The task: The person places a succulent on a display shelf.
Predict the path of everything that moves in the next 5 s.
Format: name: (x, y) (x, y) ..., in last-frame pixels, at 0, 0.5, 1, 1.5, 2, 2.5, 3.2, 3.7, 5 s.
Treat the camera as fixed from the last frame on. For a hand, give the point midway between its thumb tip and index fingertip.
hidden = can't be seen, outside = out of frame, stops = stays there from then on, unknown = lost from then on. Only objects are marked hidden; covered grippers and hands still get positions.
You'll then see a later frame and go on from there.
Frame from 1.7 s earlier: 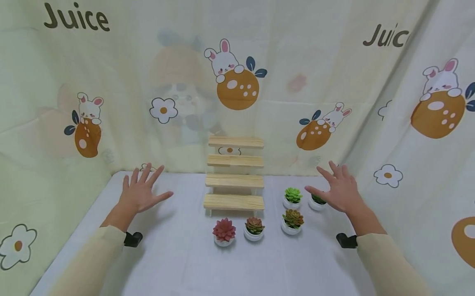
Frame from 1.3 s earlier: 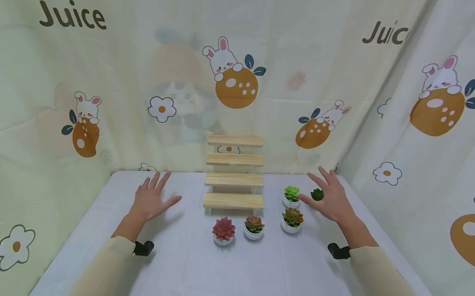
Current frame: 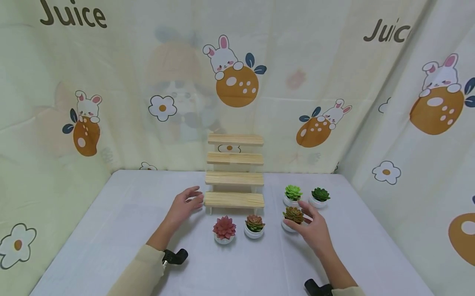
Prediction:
olive-orange succulent in white pot: (292, 219) (293, 219) (293, 219) (292, 219) (291, 218) (286, 211) (271, 195) (261, 182) (234, 145)
right hand: (297, 207) (297, 211) (298, 215) (297, 217) (295, 215) (290, 208) (277, 193) (267, 182) (241, 148)

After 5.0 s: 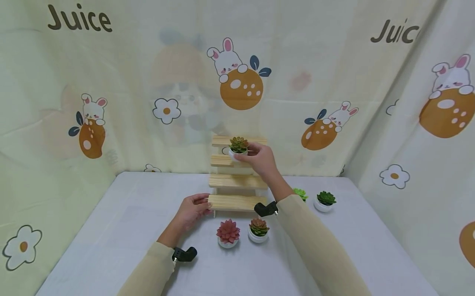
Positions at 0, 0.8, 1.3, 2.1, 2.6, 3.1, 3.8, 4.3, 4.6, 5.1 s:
olive-orange succulent in white pot: (238, 148) (230, 135) stops
right hand: (245, 150) (236, 137) (236, 134) (239, 134) (251, 140) (262, 148) (281, 170) (297, 194) (309, 205) (328, 205)

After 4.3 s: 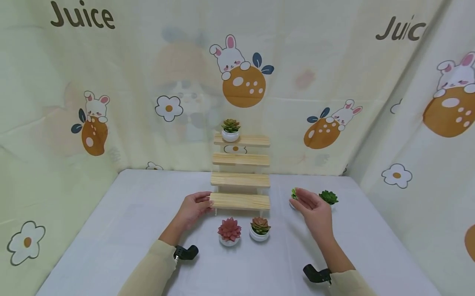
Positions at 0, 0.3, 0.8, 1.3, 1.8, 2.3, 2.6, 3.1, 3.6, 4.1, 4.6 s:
dark green succulent in white pot: (328, 199) (328, 199) (328, 199) (328, 199) (327, 200) (327, 200) (327, 201) (327, 201) (327, 200) (323, 191) (312, 182)
right hand: (299, 193) (311, 205) (331, 205) (339, 199) (335, 198) (333, 198) (333, 198) (333, 199) (331, 198) (326, 188) (316, 179)

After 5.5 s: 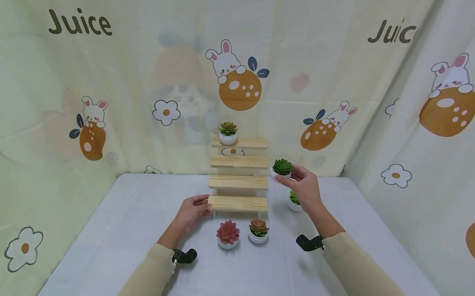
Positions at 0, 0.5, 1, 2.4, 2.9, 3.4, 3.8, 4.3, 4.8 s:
dark green succulent in white pot: (281, 170) (270, 160) (263, 148) (254, 134) stops
right hand: (287, 168) (275, 158) (268, 147) (260, 134) (260, 135) (259, 136) (261, 135) (272, 141) (282, 155)

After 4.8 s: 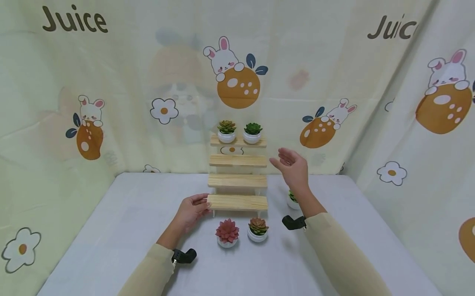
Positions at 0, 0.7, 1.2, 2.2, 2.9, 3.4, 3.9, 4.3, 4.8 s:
right hand: (281, 153) (296, 176) (304, 190) (303, 195) (303, 196) (302, 197) (303, 197) (302, 195) (298, 189)

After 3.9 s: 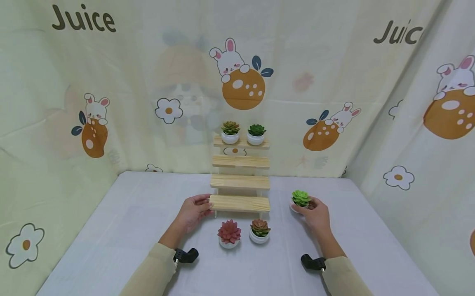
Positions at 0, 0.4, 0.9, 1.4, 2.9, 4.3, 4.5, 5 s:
lime green succulent in white pot: (300, 201) (301, 199) (297, 194) (288, 188) (254, 166) (232, 154) stops
right hand: (305, 200) (305, 198) (301, 192) (292, 185) (261, 166) (239, 156) stops

